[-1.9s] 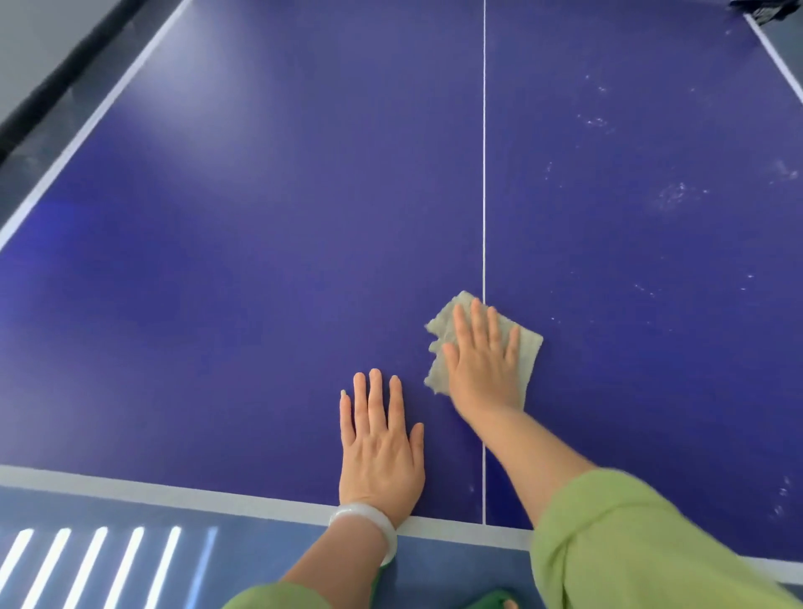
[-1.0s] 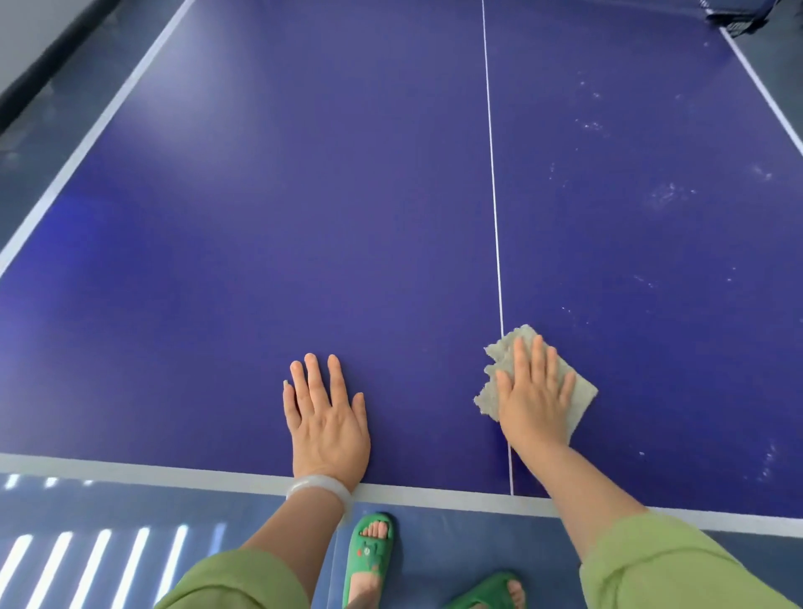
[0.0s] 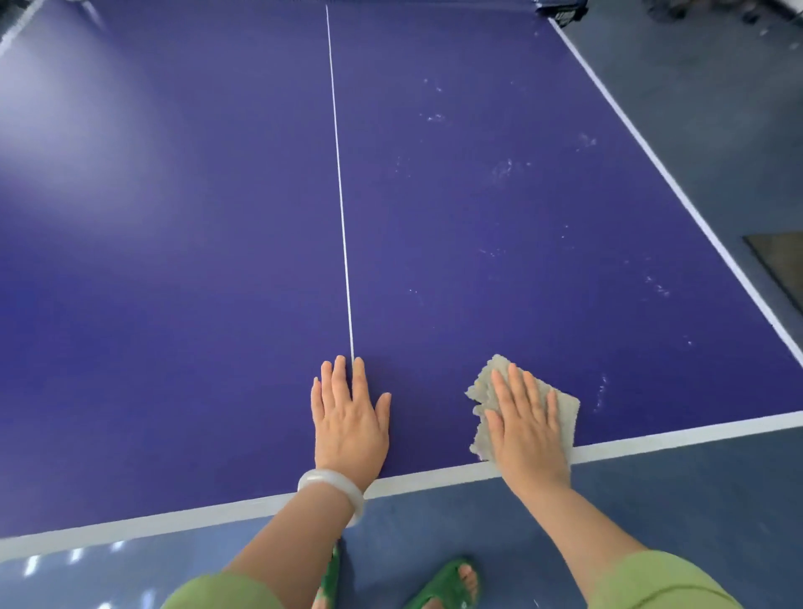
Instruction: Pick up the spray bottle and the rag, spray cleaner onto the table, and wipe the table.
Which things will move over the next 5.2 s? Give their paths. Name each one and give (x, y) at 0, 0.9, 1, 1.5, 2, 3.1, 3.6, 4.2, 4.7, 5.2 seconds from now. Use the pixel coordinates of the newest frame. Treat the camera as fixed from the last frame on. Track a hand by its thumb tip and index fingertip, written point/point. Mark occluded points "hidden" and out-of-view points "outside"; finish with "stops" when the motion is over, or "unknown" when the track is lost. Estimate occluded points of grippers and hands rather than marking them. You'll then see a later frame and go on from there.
grey-green rag: (522, 412) (552, 412) (627, 377) (490, 325) (424, 327) (503, 399) (542, 409) (647, 416) (659, 395) (658, 366)
left hand: (382, 394)/(356, 374) (413, 395)/(376, 372) (413, 395)/(376, 372) (412, 393)/(378, 373) (412, 394)/(378, 373) (413, 397)/(378, 373) (414, 396)/(378, 373) (552, 368)/(516, 349) stops
right hand: (500, 408)/(507, 377) (532, 422)/(515, 384) (606, 372)/(604, 341) (472, 325)/(460, 295) (400, 332)/(393, 298) (473, 398)/(485, 362) (516, 411)/(517, 372) (622, 423)/(609, 382) (636, 403)/(620, 366) (636, 366)/(626, 333)

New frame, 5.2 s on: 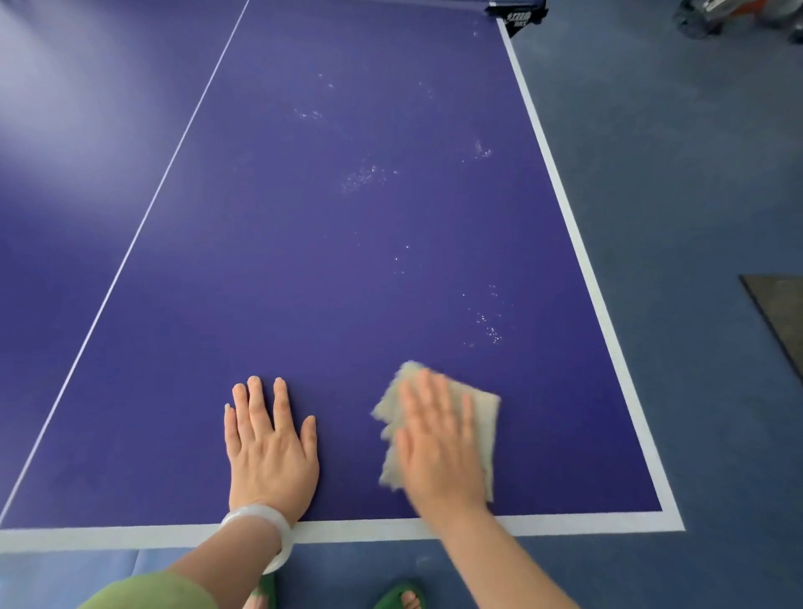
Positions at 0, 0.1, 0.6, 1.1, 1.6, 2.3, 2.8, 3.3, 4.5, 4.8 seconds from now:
grey-green rag: (438, 428) (428, 449) (439, 446) (560, 421) (610, 424) (573, 298) (550, 347) (494, 342) (516, 258) (552, 335)
left hand: (304, 418)/(272, 386) (306, 417)/(273, 384) (309, 419)/(274, 387) (308, 416)/(272, 387) (476, 395)/(430, 373) (473, 386)/(427, 371) (472, 411)/(421, 416) stops
right hand: (408, 426)/(416, 382) (393, 454)/(387, 407) (407, 445)/(413, 398) (526, 413)/(536, 371) (578, 432)/(562, 388) (559, 310)/(537, 284) (546, 375)/(507, 356) (481, 364)/(446, 342) (496, 268)/(481, 239) (544, 360)/(510, 336)

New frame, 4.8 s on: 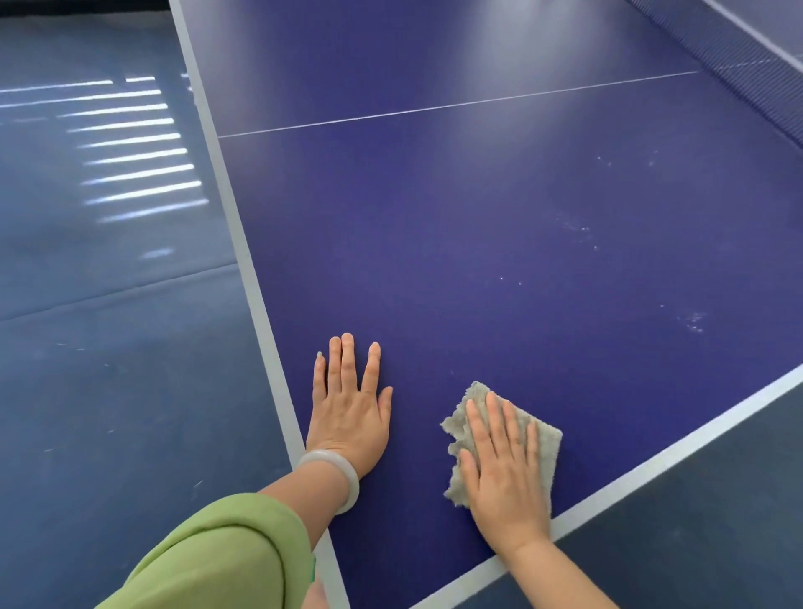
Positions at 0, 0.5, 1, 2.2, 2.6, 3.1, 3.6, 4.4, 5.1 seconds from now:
grey-green rag: (503, 450) (602, 449) (692, 396) (715, 370) (722, 346) (670, 334) (692, 321) (742, 285) (665, 310)
left hand: (384, 386)/(367, 348) (392, 385)/(374, 351) (542, 379)/(498, 351) (543, 381)/(493, 359) (541, 381)/(492, 361) (549, 373)/(491, 361) (637, 333)/(593, 319) (634, 332)/(594, 308) (536, 323)/(493, 316)
right hand: (471, 449)/(480, 406) (574, 438)/(585, 402) (666, 390)/(667, 356) (691, 356)/(705, 328) (696, 343)/(695, 312) (647, 341)/(633, 308) (666, 325)/(659, 292) (717, 286)/(718, 258) (642, 309)/(633, 282)

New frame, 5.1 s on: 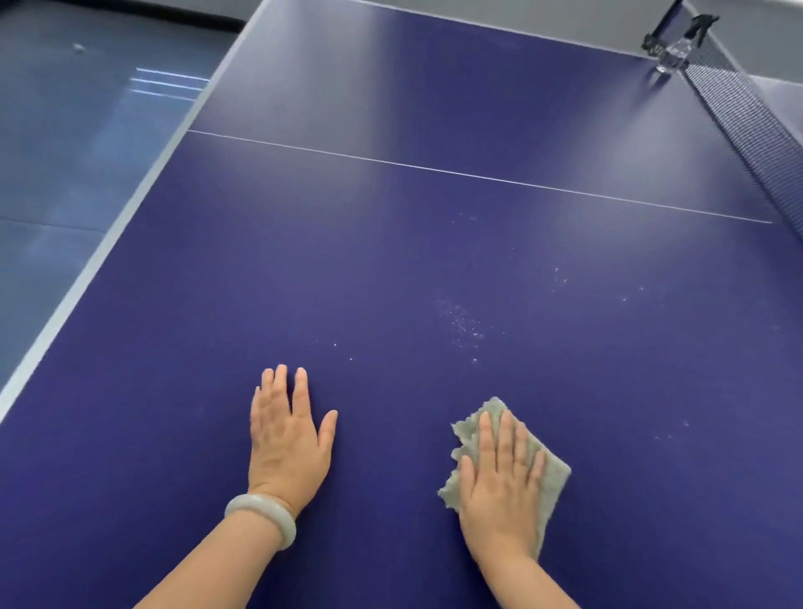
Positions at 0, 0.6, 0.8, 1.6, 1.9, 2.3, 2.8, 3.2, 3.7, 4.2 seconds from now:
grey-green rag: (504, 472) (394, 391) (359, 314) (465, 435) (464, 470) (517, 500) (613, 542) (735, 579) (770, 570) (689, 409)
left hand: (328, 407)/(295, 378) (312, 409)/(280, 377) (312, 410)/(280, 376) (312, 408)/(281, 375) (315, 407)/(280, 368) (403, 428)/(386, 379) (498, 507)/(463, 436) (532, 466)/(491, 423) (569, 448)/(519, 414) (572, 435)/(519, 407)
right hand: (472, 456)/(491, 419) (359, 387)/(370, 352) (325, 318)/(337, 280) (433, 436)/(441, 394) (428, 464)/(444, 419) (481, 495)/(497, 445) (573, 521)/(598, 480) (705, 543)/(745, 525) (736, 537)/(756, 519) (661, 402)/(660, 366)

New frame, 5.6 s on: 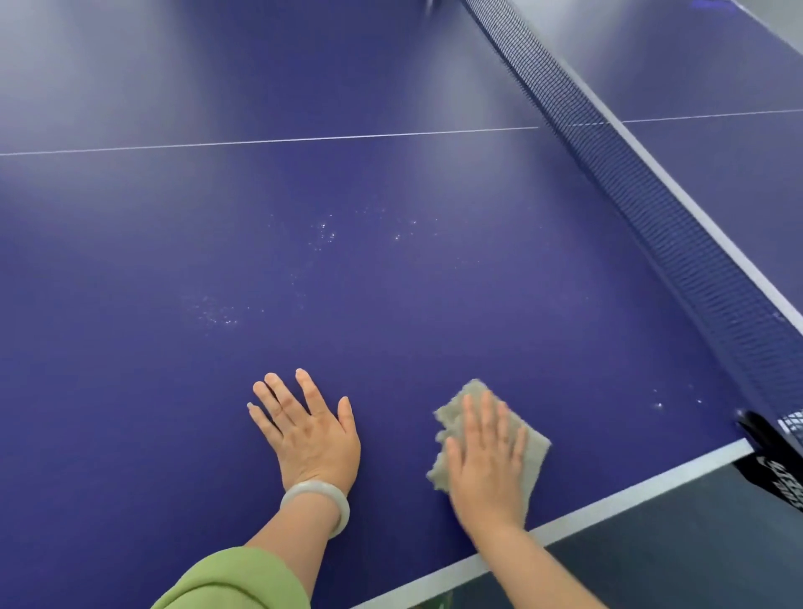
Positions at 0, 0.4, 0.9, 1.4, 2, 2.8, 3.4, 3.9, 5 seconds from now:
grey-green rag: (488, 446) (497, 460) (636, 452) (705, 383) (701, 369) (611, 376) (660, 356) (661, 343) (592, 208)
left hand: (340, 403)/(294, 378) (344, 406)/(307, 371) (523, 382)/(476, 351) (513, 383)/(470, 356) (509, 384)/(471, 355) (515, 384)/(468, 361) (517, 378)/(468, 360) (531, 354)/(491, 341) (520, 299)/(480, 292)
right hand: (457, 438)/(476, 398) (461, 463)/(470, 415) (605, 450)/(605, 412) (678, 371)/(693, 343) (672, 347)/(696, 328) (587, 378)/(582, 343) (636, 345)/(645, 318) (634, 330)/(657, 306) (578, 202)/(579, 183)

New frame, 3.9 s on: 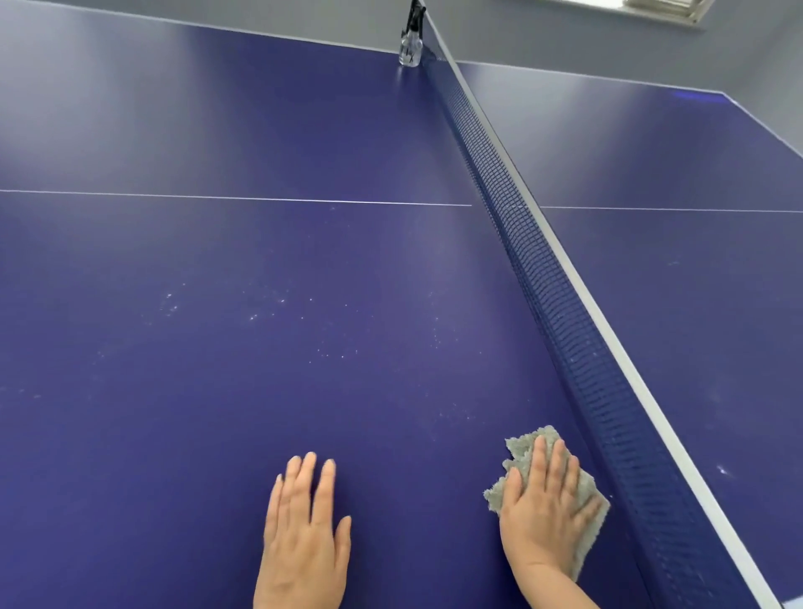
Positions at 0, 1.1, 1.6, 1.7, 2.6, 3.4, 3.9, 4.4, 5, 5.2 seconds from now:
grey-green rag: (547, 495) (508, 302) (466, 305) (503, 292) (424, 236) (382, 238) (491, 269) (466, 305) (528, 390) (457, 421)
left hand: (344, 501)/(319, 466) (374, 413)/(339, 393) (373, 413)/(341, 394) (374, 412)/(341, 394) (372, 413)/(341, 393) (373, 414)/(340, 392) (375, 414)/(341, 394) (374, 411)/(342, 397) (375, 420)/(342, 392) (375, 419)/(343, 391)
right hand: (517, 470)/(551, 442) (490, 295)/(497, 272) (445, 301)/(436, 277) (483, 280)/(490, 263) (406, 228)/(412, 211) (362, 237)/(361, 215) (472, 260)/(486, 245) (445, 301)/(449, 275) (507, 376)/(518, 346) (435, 416)/(443, 375)

